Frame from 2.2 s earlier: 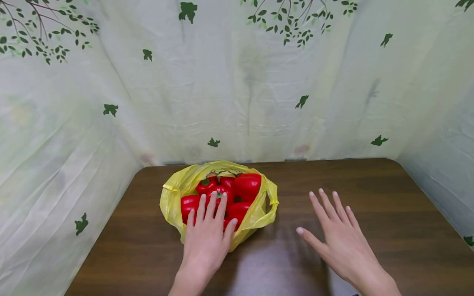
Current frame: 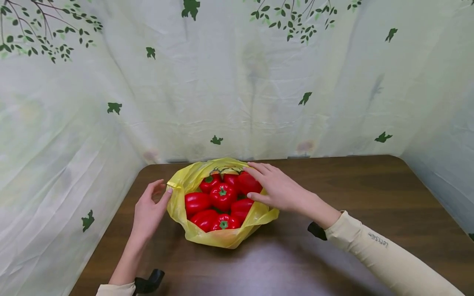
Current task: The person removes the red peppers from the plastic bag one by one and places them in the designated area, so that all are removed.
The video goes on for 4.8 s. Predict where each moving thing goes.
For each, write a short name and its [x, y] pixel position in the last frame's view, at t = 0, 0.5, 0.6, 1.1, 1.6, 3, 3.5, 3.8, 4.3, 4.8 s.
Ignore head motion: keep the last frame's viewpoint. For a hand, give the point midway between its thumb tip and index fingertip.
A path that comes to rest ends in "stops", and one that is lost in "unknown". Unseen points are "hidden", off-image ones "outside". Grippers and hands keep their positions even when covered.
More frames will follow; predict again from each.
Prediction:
red bell pepper: [250, 183] [250, 183] [251, 183] [251, 185] [250, 185] [246, 175] [263, 176] [272, 176] [285, 176] [298, 176]
left hand: [161, 184] [163, 191] [164, 192] [165, 193] [164, 193] [158, 191] stops
right hand: [239, 182] [241, 181] [241, 182] [241, 183] [239, 185] [241, 176] [260, 177] [269, 177] [281, 175] [291, 177]

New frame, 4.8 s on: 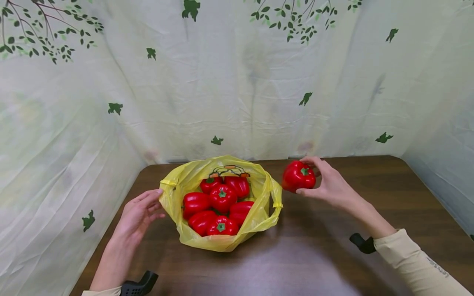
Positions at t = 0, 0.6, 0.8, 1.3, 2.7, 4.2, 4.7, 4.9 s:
right hand: [291, 178] [292, 185] [294, 185] [292, 184] [263, 180] [234, 214] [236, 216] [237, 218]

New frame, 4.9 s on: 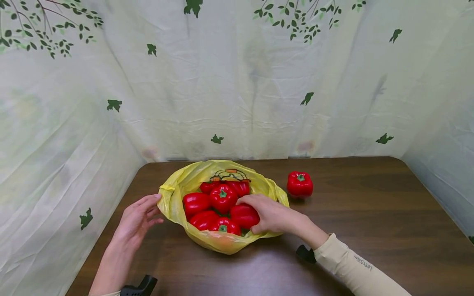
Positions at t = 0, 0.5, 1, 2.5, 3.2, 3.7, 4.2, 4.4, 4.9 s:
red bell pepper: [244, 216] [243, 211] [242, 202] [273, 199] [298, 191] [320, 184] [330, 179] stops
right hand: [237, 218] [234, 212] [236, 203] [269, 201] [288, 195] [307, 185] [324, 182] [325, 182] [327, 177]

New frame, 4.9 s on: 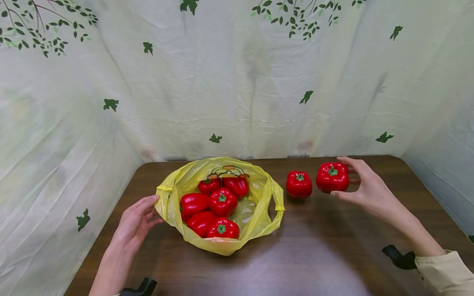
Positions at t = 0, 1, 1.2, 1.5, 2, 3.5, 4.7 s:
red bell pepper: [333, 178] [328, 184] stops
right hand: [327, 177] [325, 183] [323, 182] [321, 183] [321, 183] [261, 191] [222, 200]

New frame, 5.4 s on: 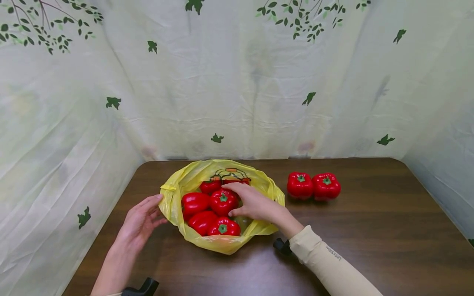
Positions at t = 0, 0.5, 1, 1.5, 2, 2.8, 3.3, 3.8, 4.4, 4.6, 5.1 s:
red bell pepper: [224, 201] [227, 203] [234, 199] [246, 193] [263, 192] [289, 194] [309, 196] [334, 197] [360, 196] [366, 191] [364, 190]
right hand: [218, 200] [222, 203] [230, 198] [242, 193] [257, 190] [283, 193] [305, 197] [330, 197] [355, 196] [362, 191] [362, 190]

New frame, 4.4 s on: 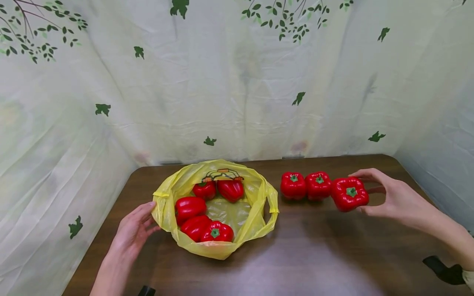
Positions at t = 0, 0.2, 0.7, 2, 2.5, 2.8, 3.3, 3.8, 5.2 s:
red bell pepper: [350, 193] [355, 188] [354, 187] [345, 186] stops
right hand: [346, 194] [352, 188] [353, 186] [342, 184] [340, 179] [329, 179] [304, 185] [273, 197] [211, 233]

